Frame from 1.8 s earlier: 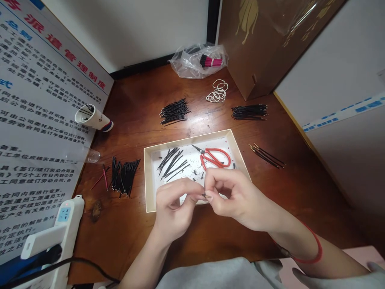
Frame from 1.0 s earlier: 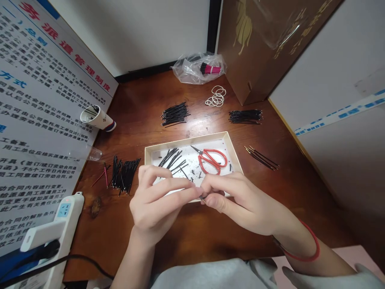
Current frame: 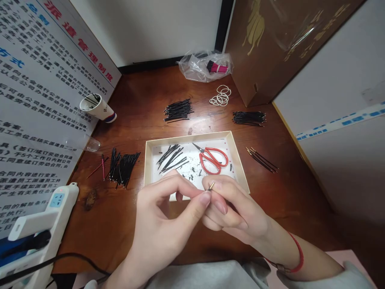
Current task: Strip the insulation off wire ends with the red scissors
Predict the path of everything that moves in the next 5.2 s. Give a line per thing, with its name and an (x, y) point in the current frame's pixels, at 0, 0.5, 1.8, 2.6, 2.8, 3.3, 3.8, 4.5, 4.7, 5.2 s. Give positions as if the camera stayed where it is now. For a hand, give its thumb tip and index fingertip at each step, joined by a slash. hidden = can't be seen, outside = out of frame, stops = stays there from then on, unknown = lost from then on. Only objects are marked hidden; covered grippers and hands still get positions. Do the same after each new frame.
short black wire: (210, 188) (212, 166) (211, 165) (202, 161) (204, 160) (209, 171) (215, 175) (210, 177) (193, 154) (196, 157)
left hand: (205, 191)/(207, 208) (204, 181)/(202, 193) (198, 176)/(192, 194) (199, 171)/(194, 188) (204, 174)/(193, 195) (201, 182)/(192, 209) (200, 179)/(190, 209) (190, 179)/(184, 209) (179, 165)/(181, 192) (181, 163)/(182, 192)
right hand: (205, 180)/(228, 212) (207, 181)/(220, 204) (203, 176)/(212, 189) (203, 170)/(205, 184) (201, 172)/(204, 186) (202, 185)/(204, 202) (207, 181)/(211, 203) unknown

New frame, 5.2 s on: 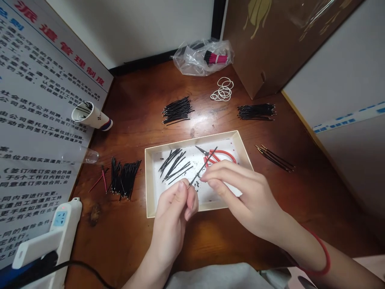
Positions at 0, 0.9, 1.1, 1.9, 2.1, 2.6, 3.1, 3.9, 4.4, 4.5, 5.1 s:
short black wire: (202, 168) (211, 181) (209, 178) (196, 173) (196, 171) (199, 176) (199, 177) (192, 180) (196, 177) (199, 178) (199, 182)
left hand: (185, 177)/(189, 210) (195, 190)/(200, 201) (193, 190)/(199, 202) (195, 198)/(202, 208) (194, 196)/(201, 208) (195, 200)/(197, 217) (191, 197)/(192, 214) (193, 196)/(194, 212) (194, 198)/(196, 214) (194, 199)/(197, 214) (197, 193)/(203, 206)
right hand: (211, 179)/(205, 186) (209, 180)/(204, 184) (209, 180)/(205, 184) (206, 186)/(204, 194) (205, 188)/(203, 193) (202, 197)/(202, 207) (210, 184)/(208, 193) (203, 192)/(198, 197) (201, 193)/(201, 201) (202, 192)/(202, 202) (203, 188)/(206, 197)

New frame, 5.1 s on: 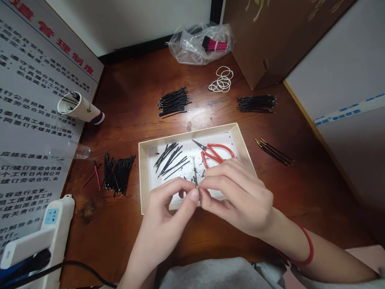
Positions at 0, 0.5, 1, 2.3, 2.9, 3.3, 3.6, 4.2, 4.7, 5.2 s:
short black wire: (196, 177) (199, 177) (205, 166) (191, 163) (184, 152) (171, 146) (168, 144) (179, 146) (179, 147) (172, 151)
red-handled scissors: (214, 154) (214, 154) (214, 154) (214, 154) (212, 152) (210, 198) (206, 199) (205, 201) (206, 203) (211, 163)
left hand: (194, 188)/(199, 202) (199, 190)/(203, 194) (197, 193)/(203, 198) (189, 190)/(192, 202) (179, 176)/(183, 180) (171, 170)/(176, 175) (171, 169)/(177, 173) (170, 173)/(175, 174) (169, 175)/(174, 175) (169, 174)/(174, 183)
right hand: (200, 183)/(203, 193) (203, 187)/(203, 192) (204, 182)/(206, 193) (210, 171)/(206, 178) (219, 156)/(217, 158) (194, 206)/(207, 197) (192, 198)/(204, 206) (184, 203)/(205, 209) (178, 213)/(203, 210) (209, 170)/(211, 168)

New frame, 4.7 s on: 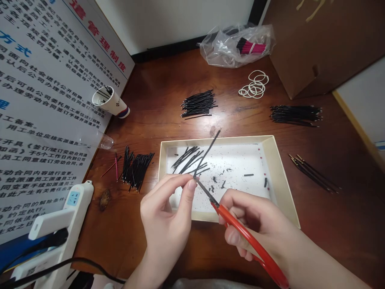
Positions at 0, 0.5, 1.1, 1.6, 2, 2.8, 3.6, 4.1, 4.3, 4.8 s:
short black wire: (206, 154) (199, 157) (229, 178) (231, 177) (228, 178) (221, 190) (220, 194) (225, 188) (223, 184) (215, 191)
red-handled scissors: (238, 226) (239, 176) (241, 169) stops
left hand: (192, 182)/(199, 184) (193, 181)/(198, 194) (215, 201)/(222, 216) (218, 207)/(225, 217) (218, 207)/(226, 214) (228, 212)/(232, 232) (221, 202)/(222, 217) (225, 206)/(223, 216) (226, 207)/(227, 218) (219, 196)/(222, 210)
right hand: (204, 231)/(228, 230) (235, 184)/(236, 182) (226, 196)/(228, 210) (230, 199)/(231, 216) (231, 201)/(232, 218) (240, 211)/(240, 225) (243, 207)/(236, 219) (234, 208)/(242, 225) (234, 205)/(236, 223) (230, 197)/(232, 213)

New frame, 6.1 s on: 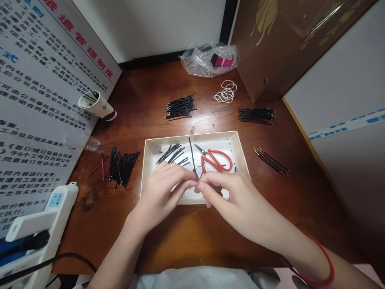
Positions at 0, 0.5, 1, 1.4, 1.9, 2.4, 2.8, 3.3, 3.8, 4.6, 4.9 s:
short black wire: (193, 159) (187, 179) (194, 165) (200, 156) (199, 155) (188, 168) (190, 169) (208, 162) (213, 172) (196, 163) (190, 168)
left hand: (195, 179)/(195, 186) (195, 186)/(194, 201) (178, 168)/(180, 176) (189, 172)/(193, 175) (187, 168)/(190, 176) (195, 169)/(190, 173) (198, 173)/(191, 178) (207, 183)/(200, 196) (206, 191)/(197, 209) (197, 182)/(192, 204) (201, 194)/(191, 212)
right hand: (200, 183)/(211, 204) (195, 193)/(206, 210) (205, 190)/(211, 207) (207, 180)/(207, 196) (206, 181)/(206, 194) (196, 190)/(199, 203) (195, 189)/(203, 205) (203, 181)/(211, 200) (201, 188)/(212, 207) (191, 186)/(198, 192) (195, 185)/(197, 198)

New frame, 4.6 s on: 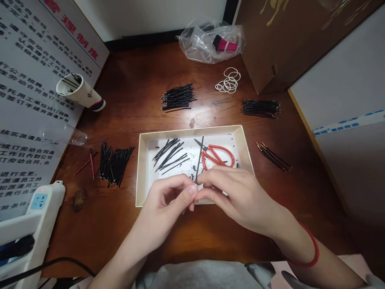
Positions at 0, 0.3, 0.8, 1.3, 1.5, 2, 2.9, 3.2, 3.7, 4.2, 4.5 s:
short black wire: (199, 161) (192, 167) (184, 173) (208, 166) (204, 164) (202, 168) (213, 173) (221, 173) (204, 166) (200, 166) (218, 184)
left hand: (201, 184)/(195, 208) (206, 198)/(195, 218) (206, 201)/(191, 217) (200, 187)/(198, 208) (200, 186)/(199, 205) (203, 194)/(198, 213) (206, 194)/(194, 223) (209, 193)/(196, 221) (200, 186)/(193, 212) (200, 191)/(188, 217) (208, 201)/(196, 228)
right hand: (195, 190)/(201, 194) (199, 188)/(200, 201) (198, 191)/(201, 203) (203, 186)/(206, 201) (201, 186)/(204, 197) (196, 194)/(205, 204) (208, 193)/(218, 214) (209, 193)/(219, 211) (204, 197)/(208, 186) (201, 189)/(205, 202) (209, 204)/(213, 218)

